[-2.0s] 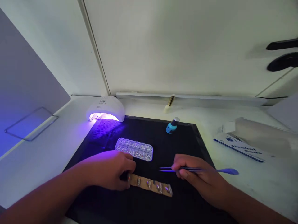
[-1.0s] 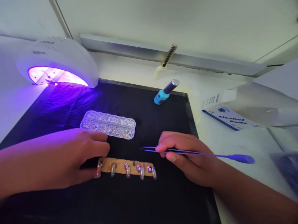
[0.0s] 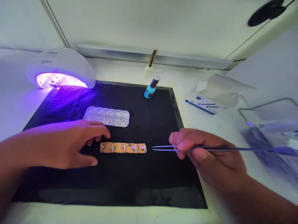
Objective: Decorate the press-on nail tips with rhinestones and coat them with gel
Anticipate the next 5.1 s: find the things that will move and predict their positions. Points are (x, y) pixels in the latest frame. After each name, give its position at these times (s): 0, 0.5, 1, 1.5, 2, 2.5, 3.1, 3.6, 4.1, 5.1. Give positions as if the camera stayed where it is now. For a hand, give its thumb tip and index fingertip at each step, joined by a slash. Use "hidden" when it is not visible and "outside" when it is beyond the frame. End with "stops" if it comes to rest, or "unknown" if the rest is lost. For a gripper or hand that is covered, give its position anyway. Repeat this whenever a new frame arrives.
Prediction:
blue tweezers: (223, 149) (208, 153) (210, 153) (211, 154) (215, 146) (214, 143) (219, 144) (181, 143) (162, 137) (158, 143)
clear rhinestone box: (107, 116) (107, 116) (107, 116) (107, 116) (107, 116) (107, 116) (107, 116) (107, 116) (107, 116) (113, 116)
left hand: (96, 151)/(104, 142) (130, 158)/(140, 149) (134, 164)/(146, 151) (135, 161)/(146, 150) (136, 161)/(146, 150) (135, 161)/(146, 150) (131, 161)/(140, 147) (87, 95)/(86, 97) (94, 100)/(94, 100) (105, 122)/(115, 108)
right hand: (195, 153)/(179, 150) (183, 154)/(169, 152) (178, 153)/(169, 153) (177, 153)/(168, 153) (187, 147)/(174, 146) (186, 143)/(174, 141) (188, 141)/(176, 138) (167, 130)/(159, 126) (161, 128)/(151, 124) (166, 72)/(171, 63)

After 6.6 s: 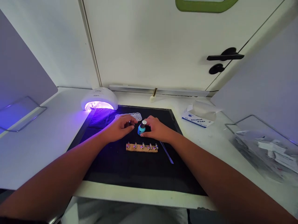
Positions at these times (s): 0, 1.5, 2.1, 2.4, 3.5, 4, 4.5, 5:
silver bottle cap with brush: (143, 124) (147, 122) (151, 118) (153, 117) (168, 122) (165, 134) (164, 134) (163, 133)
left hand: (132, 126)/(137, 124) (142, 137)/(143, 132) (141, 138)/(143, 133) stops
right hand: (140, 135)/(143, 131) (144, 123)/(145, 122) (150, 119)/(150, 119) (151, 118)/(152, 117) (170, 119)/(168, 123) (162, 130)/(164, 134) (159, 129)/(162, 134) (159, 129)/(162, 134)

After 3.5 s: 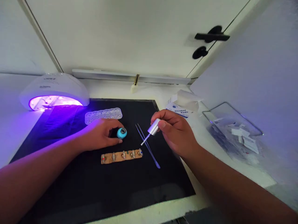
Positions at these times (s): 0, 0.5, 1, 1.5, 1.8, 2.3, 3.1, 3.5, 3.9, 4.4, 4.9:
silver bottle cap with brush: (154, 127) (149, 137) (147, 136) (146, 135) (147, 134) (147, 134) (145, 134) (146, 135) stops
right hand: (157, 120)/(153, 121) (145, 130)/(148, 133) (142, 128)/(145, 132) (141, 128)/(145, 133) (141, 127)/(146, 131) (141, 126)/(146, 131) (140, 127)/(145, 131) (140, 126)/(146, 132) (142, 128)/(146, 132) stops

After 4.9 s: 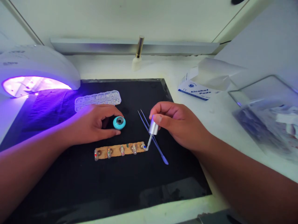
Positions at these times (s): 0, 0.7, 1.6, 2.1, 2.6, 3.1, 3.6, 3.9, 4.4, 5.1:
silver bottle cap with brush: (154, 126) (153, 125) (152, 126) (152, 126) (152, 125) (152, 124) (151, 123) (154, 121) (157, 116) (137, 102)
right hand: (148, 116)/(153, 121) (146, 115)/(152, 120) (145, 114)/(152, 121) (144, 116)/(152, 121) (145, 115)/(150, 121) (147, 115)/(151, 119) (146, 113)/(151, 119) (148, 110)/(152, 116) (152, 104)/(156, 110) (129, 90)/(139, 95)

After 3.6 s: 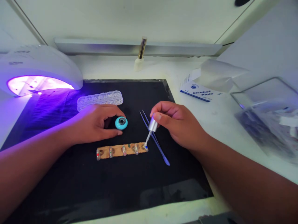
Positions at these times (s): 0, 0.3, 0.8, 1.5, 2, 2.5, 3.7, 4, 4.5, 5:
silver bottle cap with brush: (154, 124) (156, 122) (160, 117) (141, 103) (128, 111) (130, 110) (142, 99) stops
right hand: (148, 114)/(153, 119) (150, 111)/(154, 117) (154, 105)/(158, 111) (133, 91)/(142, 96) (121, 110)/(130, 109) (126, 113)/(127, 111) (137, 97)/(140, 99) (135, 98)/(139, 100) (135, 97)/(140, 99) (137, 95)/(141, 97)

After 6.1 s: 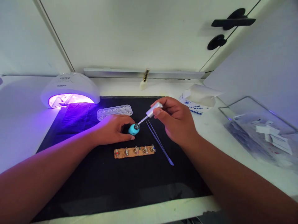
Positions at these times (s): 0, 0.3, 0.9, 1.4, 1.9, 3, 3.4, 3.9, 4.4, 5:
silver bottle cap with brush: (154, 110) (156, 108) (155, 131) (153, 136) (154, 131) (151, 134) (152, 130) (151, 132) (152, 130) (151, 129)
right hand: (150, 108)/(153, 110) (152, 105)/(155, 108) (149, 129)/(153, 131) (149, 135)/(152, 137) (149, 131)/(153, 132) (146, 133)/(151, 135) (146, 128)/(150, 131) (145, 131)/(150, 133) (146, 128)/(151, 131) (145, 126)/(151, 130)

